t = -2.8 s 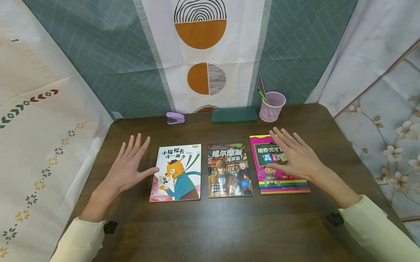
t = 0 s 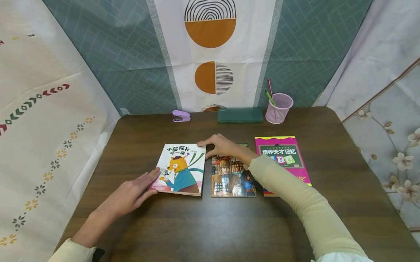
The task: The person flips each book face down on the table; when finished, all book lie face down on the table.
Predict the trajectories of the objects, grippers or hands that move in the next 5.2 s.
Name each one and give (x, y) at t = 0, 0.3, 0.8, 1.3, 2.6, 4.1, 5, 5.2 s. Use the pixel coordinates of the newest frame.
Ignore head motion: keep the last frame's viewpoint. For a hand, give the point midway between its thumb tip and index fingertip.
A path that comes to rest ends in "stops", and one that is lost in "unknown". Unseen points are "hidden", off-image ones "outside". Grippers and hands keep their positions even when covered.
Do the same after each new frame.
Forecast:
white children's book with cartoon cat cover: (180, 168) (179, 164) (177, 156) (177, 140) (187, 145) (191, 155) stops
left hand: (155, 184) (152, 176) (147, 166) (142, 153) (153, 157) (165, 172) (164, 171) (158, 163)
right hand: (198, 152) (198, 151) (198, 147) (204, 140) (215, 127) (204, 127) stops

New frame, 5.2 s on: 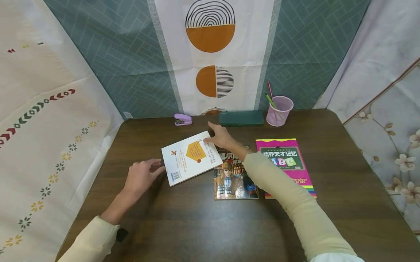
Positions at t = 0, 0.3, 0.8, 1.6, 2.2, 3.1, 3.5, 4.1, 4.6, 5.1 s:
white children's book with cartoon cat cover: (192, 157) (192, 157) (192, 157) (192, 157) (192, 158) (185, 161) (184, 162) (184, 166) (185, 168) (185, 169)
left hand: (160, 165) (155, 151) (162, 150) (168, 156) (168, 158) (157, 167) (156, 172) (156, 181) (159, 187) (160, 192)
right hand: (204, 131) (205, 133) (209, 146) (212, 154) (211, 154) (205, 152) (204, 148) stops

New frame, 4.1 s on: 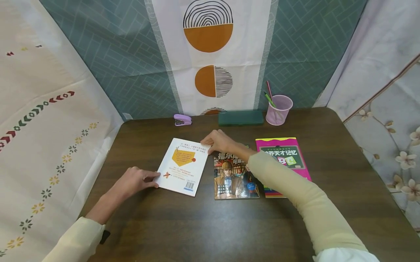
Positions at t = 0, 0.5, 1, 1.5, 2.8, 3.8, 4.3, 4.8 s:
left hand: (156, 182) (159, 188) (160, 193) (160, 196) (167, 167) (214, 174) (220, 183) (221, 182)
right hand: (201, 148) (202, 147) (202, 146) (201, 145) (221, 141) (246, 147) (244, 150) (244, 151)

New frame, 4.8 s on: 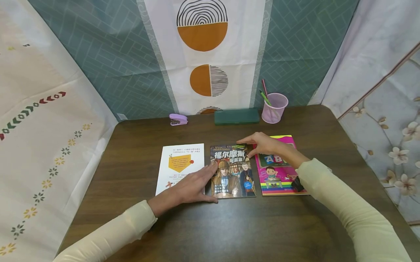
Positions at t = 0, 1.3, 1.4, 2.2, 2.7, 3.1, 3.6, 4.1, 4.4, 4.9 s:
dark Sherlock Holmes book: (232, 170) (232, 162) (232, 162) (229, 148) (225, 139) (222, 133) (221, 134) (225, 140) (225, 144) (224, 149)
left hand: (217, 182) (215, 169) (214, 168) (207, 152) (201, 140) (190, 130) (184, 135) (190, 149) (194, 158) (197, 169)
right hand: (240, 150) (240, 150) (240, 150) (242, 143) (245, 145) (247, 139) (252, 130) (253, 124) (250, 122) (241, 122)

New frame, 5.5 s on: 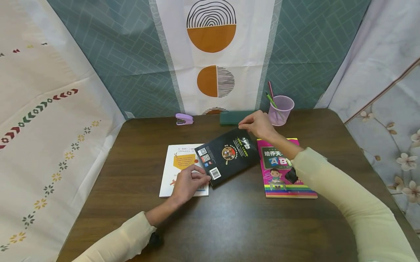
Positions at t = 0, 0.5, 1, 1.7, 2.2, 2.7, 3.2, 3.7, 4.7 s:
left hand: (206, 177) (209, 180) (210, 182) (209, 172) (203, 159) (202, 154) (205, 158) (207, 160) (206, 165)
right hand: (237, 125) (235, 129) (235, 131) (234, 130) (236, 136) (244, 148) (250, 154) (253, 155) (252, 151)

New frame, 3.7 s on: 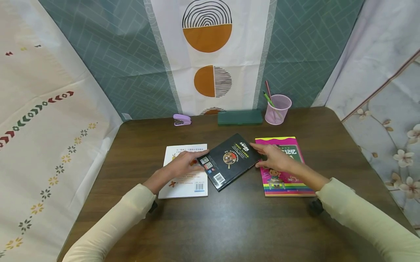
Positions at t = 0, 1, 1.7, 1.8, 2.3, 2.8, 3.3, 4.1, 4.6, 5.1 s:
left hand: (205, 160) (205, 165) (205, 170) (205, 171) (207, 175) (210, 179) (213, 184) (215, 187) stops
right hand: (251, 154) (250, 151) (248, 147) (248, 146) (247, 146) (246, 145) (245, 144) stops

